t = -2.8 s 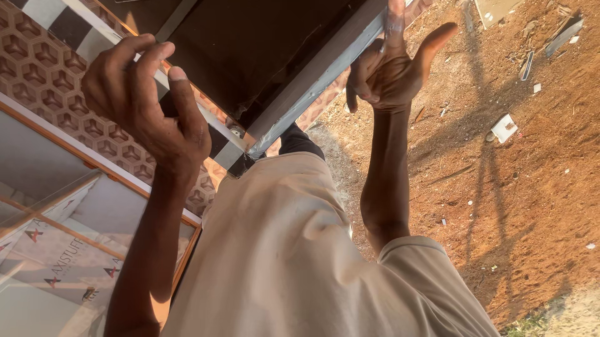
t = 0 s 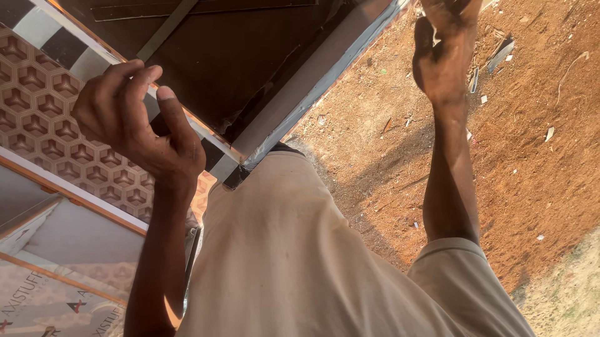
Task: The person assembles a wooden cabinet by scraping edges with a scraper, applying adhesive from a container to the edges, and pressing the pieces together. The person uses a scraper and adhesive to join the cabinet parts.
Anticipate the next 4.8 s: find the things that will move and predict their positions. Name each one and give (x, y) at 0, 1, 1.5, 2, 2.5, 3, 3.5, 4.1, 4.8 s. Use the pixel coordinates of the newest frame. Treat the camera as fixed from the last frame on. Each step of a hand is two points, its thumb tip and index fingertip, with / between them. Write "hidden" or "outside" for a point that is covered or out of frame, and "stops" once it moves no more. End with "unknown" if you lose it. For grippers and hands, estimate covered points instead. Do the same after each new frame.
left hand: (163, 85)/(159, 69) (194, 83)/(192, 61) (190, 85)/(190, 67) (189, 84)/(191, 68) (188, 84)/(190, 68) (208, 100)/(209, 83) (303, 153)/(307, 146) (228, 129)/(231, 125) (179, 103)/(160, 100)
right hand: (411, 23)/outside (359, 98)/(361, 43) (390, 76)/(392, 42) (389, 57)/(384, 31) (369, 91)/(356, 59) (363, 120)/(351, 95) (375, 175)/(324, 137) (394, 65)/(395, 21) (345, 95)/(356, 40)

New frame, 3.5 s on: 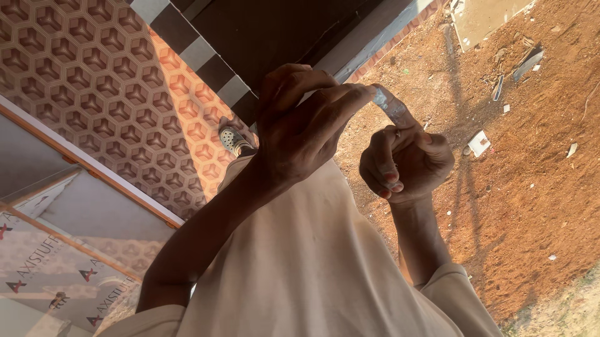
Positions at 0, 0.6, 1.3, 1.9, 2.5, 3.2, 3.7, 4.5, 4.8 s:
left hand: (360, 99)/(370, 86) (286, 71)/(292, 63) (233, 49)/(217, 41) (171, 84)/(146, 71) (184, 182)/(181, 176) (191, 177)/(184, 171) (196, 186)/(186, 181) (187, 185)/(186, 179) (189, 190)/(190, 184)
right hand: (425, 134)/(377, 91) (444, 37)/outside (390, 65)/(409, 7) (436, 22)/outside (414, 51)/(391, 14) (383, 90)/(389, 62) (334, 125)/(318, 84) (331, 149)/(295, 126) (331, 139)/(300, 127)

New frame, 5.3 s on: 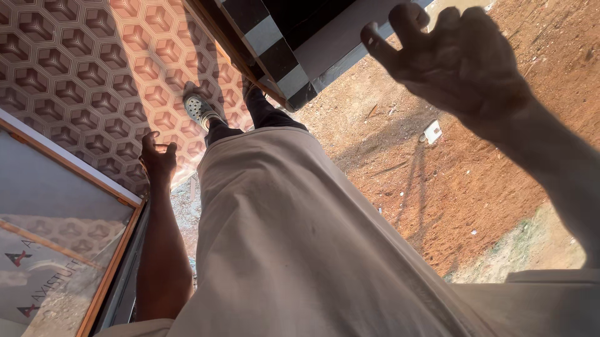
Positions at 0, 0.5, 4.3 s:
left hand: (173, 145)/(157, 133) (156, 152)/(159, 144) outside

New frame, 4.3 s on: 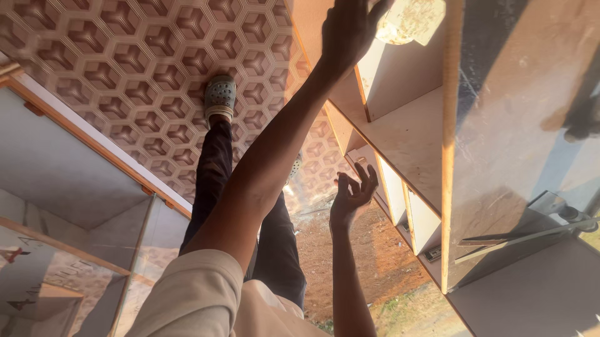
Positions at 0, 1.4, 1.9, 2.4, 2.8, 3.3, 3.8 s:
dark edge banding strip: hidden (538, 227) (531, 218) outside outside outside outside
left hand: outside (539, 235)/(538, 220) (546, 220)/(554, 206) outside outside outside outside
right hand: (343, 176)/(369, 164) outside outside outside outside outside outside

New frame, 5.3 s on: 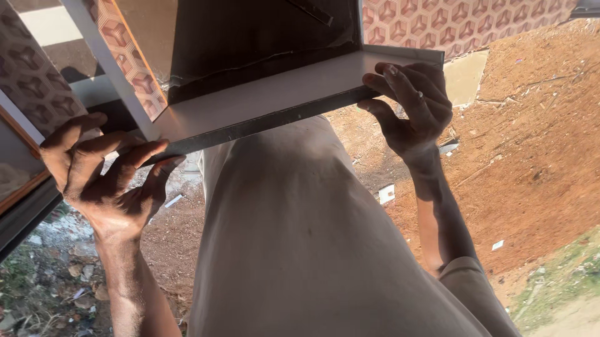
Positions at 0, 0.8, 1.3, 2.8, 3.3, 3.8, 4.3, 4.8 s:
dark edge banding strip: (279, 118) (305, 110) (300, 111) (303, 107) (288, 110) (326, 99) (364, 80) (364, 80)
left hand: (181, 167)/(159, 147) (170, 157)/(151, 150) (184, 158)/(160, 139) (175, 154)/(153, 139) (171, 153)/(156, 135) (159, 163)/(145, 147) (377, 101)/(358, 102) outside
right hand: (358, 102)/(387, 66) (395, 111)/(433, 71) (326, 158)/(358, 100) (429, 104)/(484, 71) (396, 88)/(403, 60) (470, 70)/(476, 51) outside unknown

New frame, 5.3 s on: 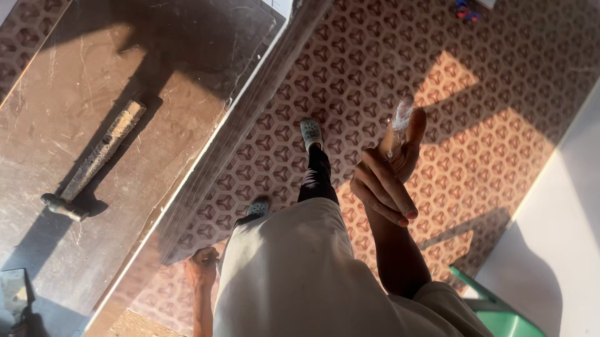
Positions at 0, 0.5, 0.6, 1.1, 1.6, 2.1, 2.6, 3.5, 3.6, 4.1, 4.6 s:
left hand: (212, 251)/(216, 250) (288, 266)/(291, 273) (287, 268)/(291, 275) (350, 303)/(358, 302) outside outside outside outside outside outside outside
right hand: (409, 123)/(378, 118) outside outside outside outside outside outside outside outside outside outside

